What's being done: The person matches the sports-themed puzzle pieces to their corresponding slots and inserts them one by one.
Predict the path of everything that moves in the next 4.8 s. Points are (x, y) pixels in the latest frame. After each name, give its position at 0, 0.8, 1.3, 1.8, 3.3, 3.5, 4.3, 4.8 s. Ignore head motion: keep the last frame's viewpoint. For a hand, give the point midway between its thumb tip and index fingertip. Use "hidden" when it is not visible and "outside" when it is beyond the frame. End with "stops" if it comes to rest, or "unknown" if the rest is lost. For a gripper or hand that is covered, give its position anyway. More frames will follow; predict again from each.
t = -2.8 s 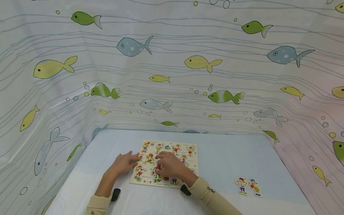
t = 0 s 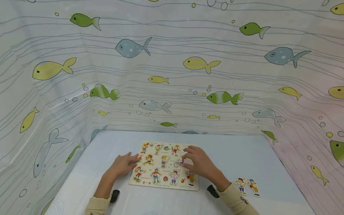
purple-capped ball player puzzle piece: (241, 186) (241, 186) (241, 186) (241, 186) (241, 186) (241, 186) (226, 176) (217, 172)
right hand: (180, 164) (200, 165) (216, 166) (227, 174) (238, 188) (238, 187) (225, 177) (215, 173)

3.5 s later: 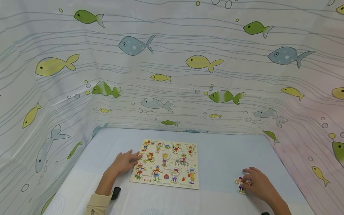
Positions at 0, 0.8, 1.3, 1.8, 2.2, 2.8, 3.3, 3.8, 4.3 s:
purple-capped ball player puzzle piece: (241, 185) (227, 175) (218, 171) (205, 171) (195, 171) (183, 172) (175, 174) stops
right hand: (239, 187) (226, 176) (216, 172) (203, 172) (194, 172) (181, 172) (173, 174) stops

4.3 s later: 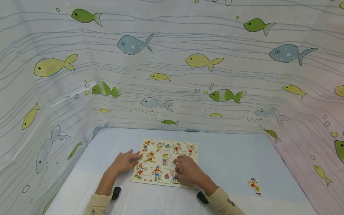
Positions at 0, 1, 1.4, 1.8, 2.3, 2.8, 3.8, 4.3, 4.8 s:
right hand: (173, 175) (172, 176) (183, 170) (193, 167) (207, 167) (223, 169) (246, 181) (251, 186) (253, 187)

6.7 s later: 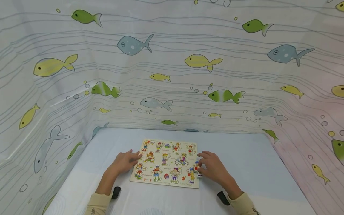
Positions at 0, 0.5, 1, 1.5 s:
table tennis player puzzle piece: (198, 169) (192, 174) (192, 175) hidden
right hand: (195, 171) (189, 174) (189, 176) unknown

